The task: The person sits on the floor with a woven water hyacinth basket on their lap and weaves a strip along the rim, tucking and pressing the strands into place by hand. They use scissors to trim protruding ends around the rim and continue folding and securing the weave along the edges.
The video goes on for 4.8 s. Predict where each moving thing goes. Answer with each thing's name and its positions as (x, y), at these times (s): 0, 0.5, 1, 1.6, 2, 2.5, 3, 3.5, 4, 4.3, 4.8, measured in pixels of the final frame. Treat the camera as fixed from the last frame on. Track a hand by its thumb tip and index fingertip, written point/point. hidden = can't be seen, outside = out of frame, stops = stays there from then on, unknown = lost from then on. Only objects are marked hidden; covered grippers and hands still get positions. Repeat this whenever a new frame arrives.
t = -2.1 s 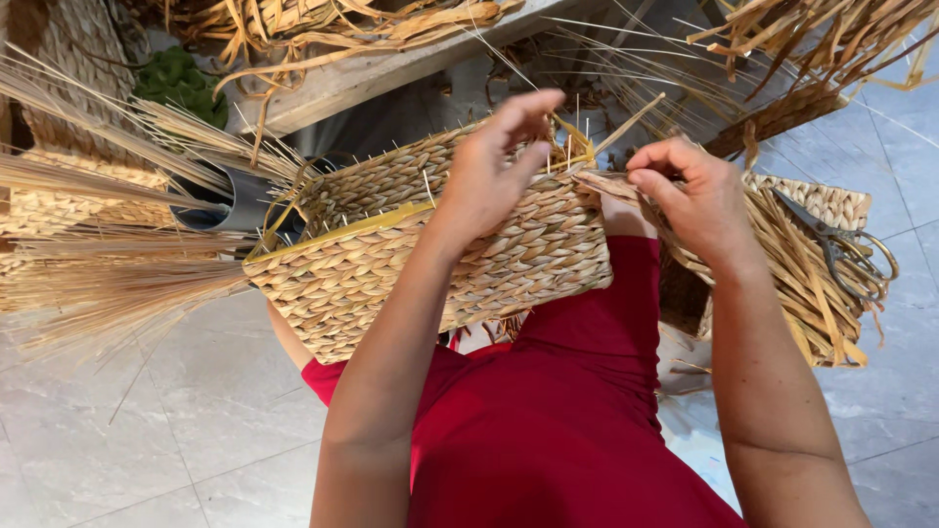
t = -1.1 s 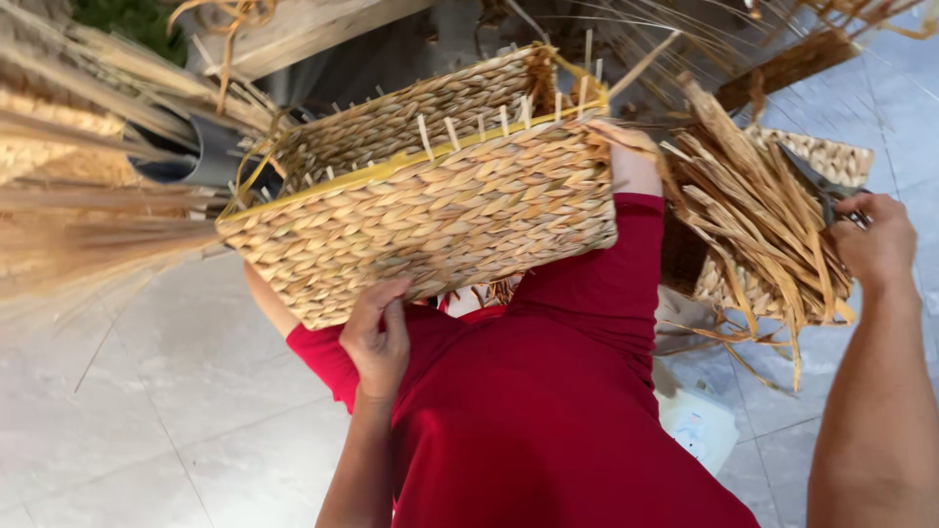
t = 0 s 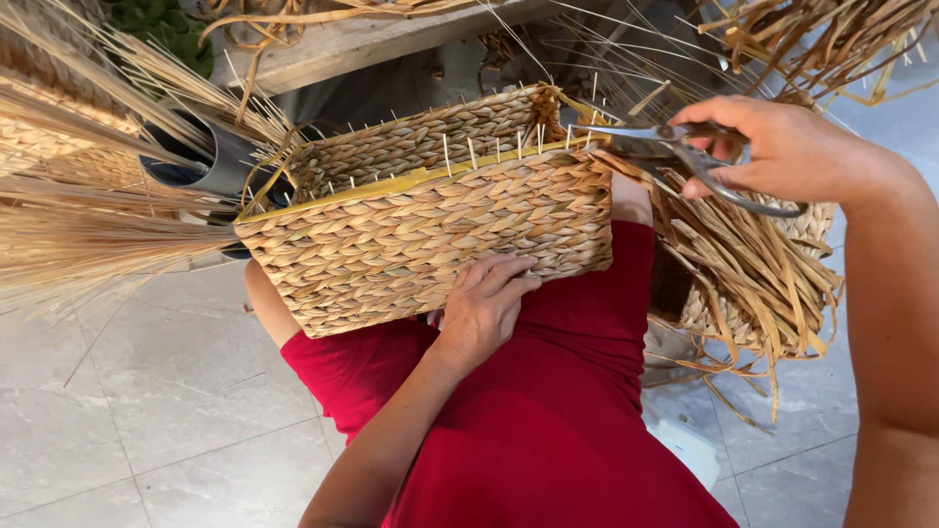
metal scissors: (678, 147) (646, 142) (652, 132) (634, 142) (634, 133) (603, 138) (591, 127) (552, 141) (555, 144) (693, 73) (778, 256)
left hand: (520, 295)/(534, 282) (524, 295)/(535, 282) (525, 294)/(536, 281) (527, 295)/(538, 282) (528, 293)/(538, 282) (529, 290)/(541, 281) (529, 289)/(542, 279) (532, 288)/(542, 279) (532, 289)/(543, 278) (527, 287)/(541, 272) (439, 239)/(447, 224)
right hand: (687, 195)/(681, 124) (667, 184)/(657, 127) (661, 190)/(653, 116) (650, 185)/(640, 132) (635, 185)/(625, 117) (613, 184)/(600, 123) (606, 186)/(594, 109) (576, 197)/(563, 123) (577, 182)/(565, 129) (669, 126)/(684, 62) (746, 256)/(788, 242)

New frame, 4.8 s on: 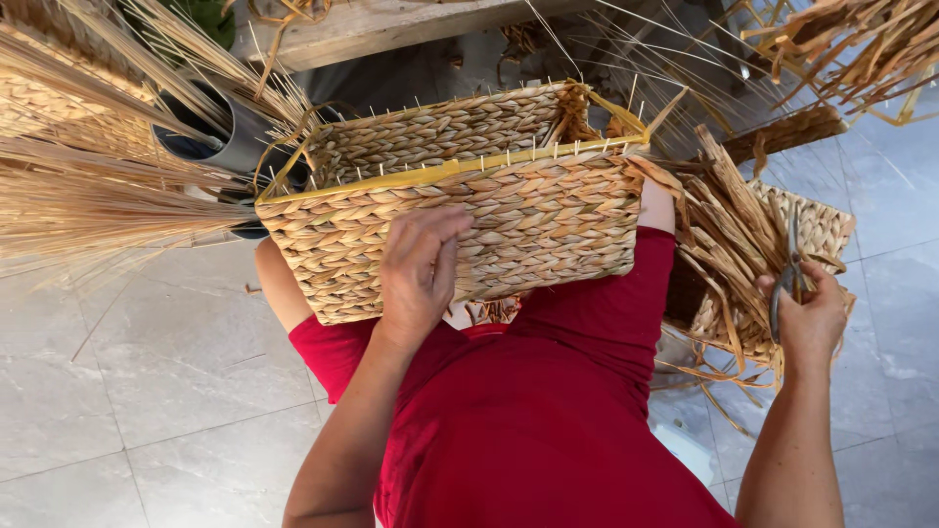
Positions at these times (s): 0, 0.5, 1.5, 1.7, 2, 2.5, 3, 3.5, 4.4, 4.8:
metal scissors: (791, 271) (626, 235) (599, 189) (659, 174) (775, 251) (777, 266) stops
left hand: (458, 234)/(469, 219) (522, 171)/(494, 142) (532, 172)/(502, 158) (520, 176)/(498, 138) (469, 165)/(467, 124) (479, 173)/(477, 156) (490, 177)/(473, 176) (482, 169)/(467, 174) (479, 160)/(475, 164) (479, 155)/(477, 161)
right hand: (758, 269)/(800, 258) (625, 289)/(644, 224) (593, 235)/(610, 171) (644, 218)/(676, 163) (742, 257)/(789, 234) (747, 258)/(786, 227) (514, 239)/(523, 179) (495, 234)/(515, 171) (544, 227)/(567, 166) (576, 215)/(582, 181)

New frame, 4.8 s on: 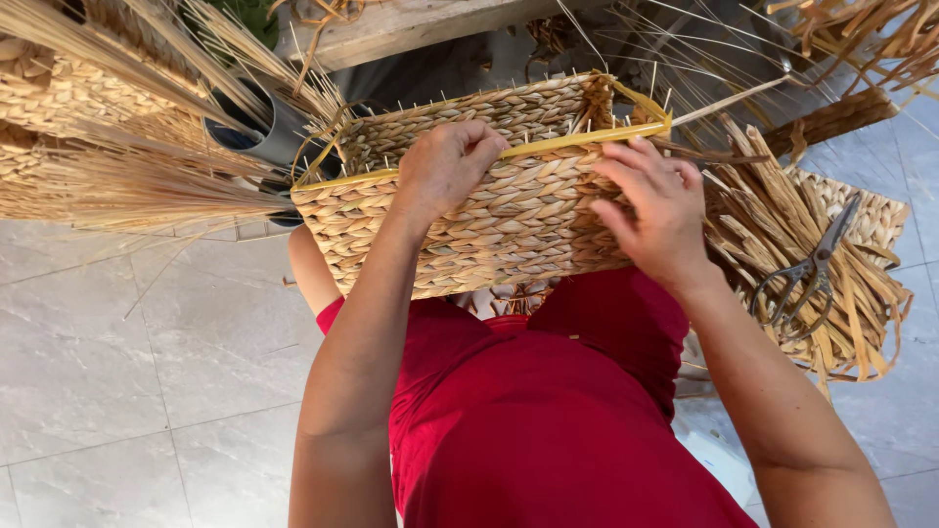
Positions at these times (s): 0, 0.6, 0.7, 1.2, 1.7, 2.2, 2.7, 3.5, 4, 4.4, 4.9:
rectangular woven basket with yellow rim: (484, 191) (474, 196) (472, 194) (475, 194) (471, 198) (467, 211) (572, 211) (516, 295) (518, 283) (509, 286) (507, 287)
long dried water hyacinth strip: (704, 157) (704, 157) (704, 157) (669, 157) (674, 133) (689, 181) (723, 143) (651, 303) (666, 258) (658, 207) (657, 164)
left hand: (500, 141)/(499, 149) (604, 135)/(605, 116) (608, 137)/(614, 121) (633, 131)/(666, 91) (672, 136)/(662, 100) (637, 105)/(645, 69) (456, 112)/(458, 24) (441, 317)/(440, 300) (426, 303)/(410, 293) (424, 295)/(407, 284) (427, 294)/(411, 283)
right hand: (598, 202)/(604, 166) (685, 130)/(686, 97) (685, 120)/(688, 110) (654, 177)/(669, 137) (659, 129)/(660, 111) (715, 219)/(699, 217) (797, 220)/(754, 199) (704, 298)/(728, 271) (496, 288)/(460, 254) (454, 342)/(444, 333) (457, 299)/(456, 297)

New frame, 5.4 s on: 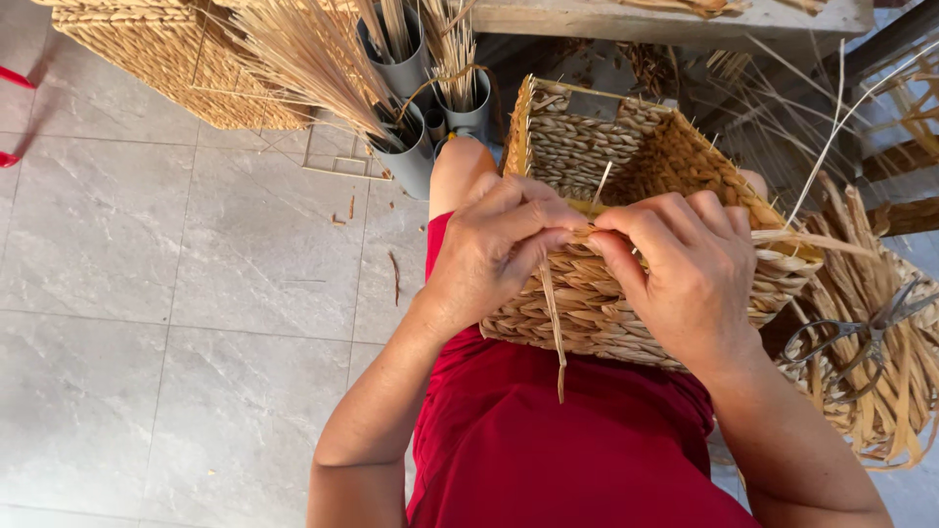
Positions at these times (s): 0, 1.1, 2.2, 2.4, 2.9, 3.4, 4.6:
long dried water hyacinth strip: (770, 236) (731, 245) (768, 246) (777, 249) (793, 270) (727, 209) (672, 318)
left hand: (559, 235)/(570, 215) (563, 228)/(566, 215) (579, 221)/(576, 206) (573, 217)/(564, 209) (568, 219)/(563, 212) (592, 239)/(588, 221) (562, 277)/(583, 247)
right hand: (592, 238)/(608, 226) (575, 245)/(581, 235) (603, 276)/(623, 261) (581, 280)/(596, 271) (608, 257)/(616, 242) (803, 190)/(805, 165) (608, 254)/(597, 232)

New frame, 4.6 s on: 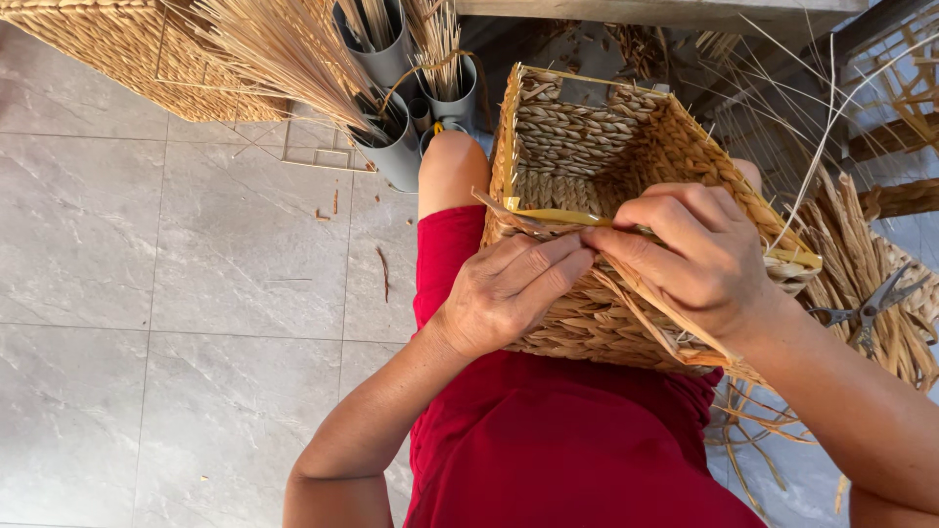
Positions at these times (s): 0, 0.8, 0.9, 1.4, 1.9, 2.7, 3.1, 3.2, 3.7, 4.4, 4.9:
long dried water hyacinth strip: (668, 308) (696, 284) (699, 285) (639, 184) (629, 242) (639, 262) (647, 245) (643, 242) (770, 274) (791, 275) (684, 291)
left hand: (561, 278)/(584, 249) (564, 279)/(585, 242) (566, 277)/(583, 245) (556, 274)/(556, 257) (545, 245)/(556, 223) (556, 291)/(596, 268) (571, 238)/(567, 207) (576, 235)/(567, 219) (582, 235)/(566, 217) (573, 241)/(568, 221) (573, 249)/(571, 221)
right hand: (608, 253)/(598, 232) (598, 214)/(582, 210) (595, 215)/(585, 214) (706, 89)/(712, 79) (618, 222)/(612, 212) (660, 250)/(636, 258) (662, 275)/(664, 238) (674, 261)/(682, 238) (794, 282)/(797, 264) (876, 245)/(885, 235) (754, 328)/(760, 321)

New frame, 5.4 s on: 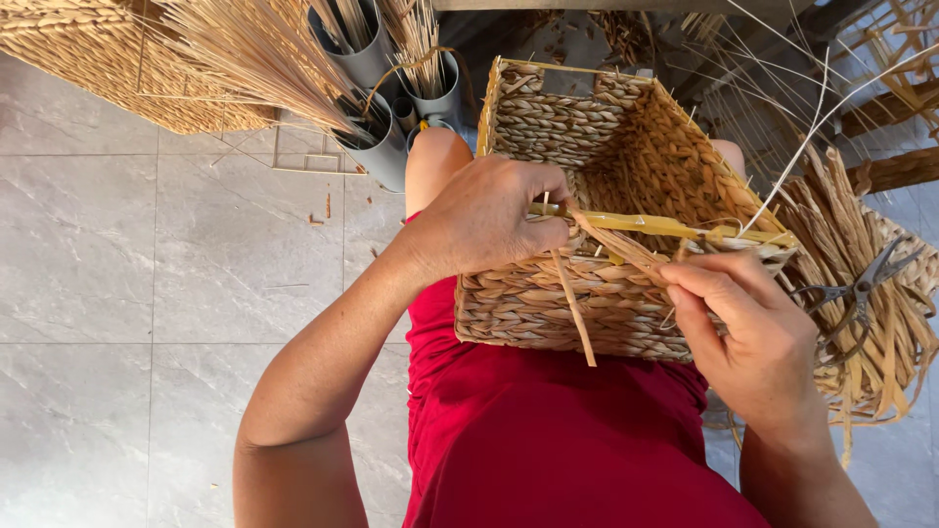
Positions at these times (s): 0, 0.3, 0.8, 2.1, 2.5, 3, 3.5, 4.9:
long dried water hyacinth strip: (631, 252) (581, 212) (592, 221) (647, 309) (647, 310) (647, 316) (590, 283) (506, 143)
left hand: (563, 234)/(562, 206) (557, 234)/(560, 212) (563, 235)/(562, 209) (561, 245)/(548, 213) (561, 250)/(562, 226) (560, 249)/(556, 225) (551, 253)/(573, 233) (537, 243)/(571, 221)
right hand: (674, 290)/(675, 273) (621, 249)/(639, 241) (589, 262)/(573, 229) (572, 235)/(557, 232) (566, 229)/(551, 226) (576, 238)/(550, 239) (598, 148)/(594, 152) (485, 98)/(483, 104)

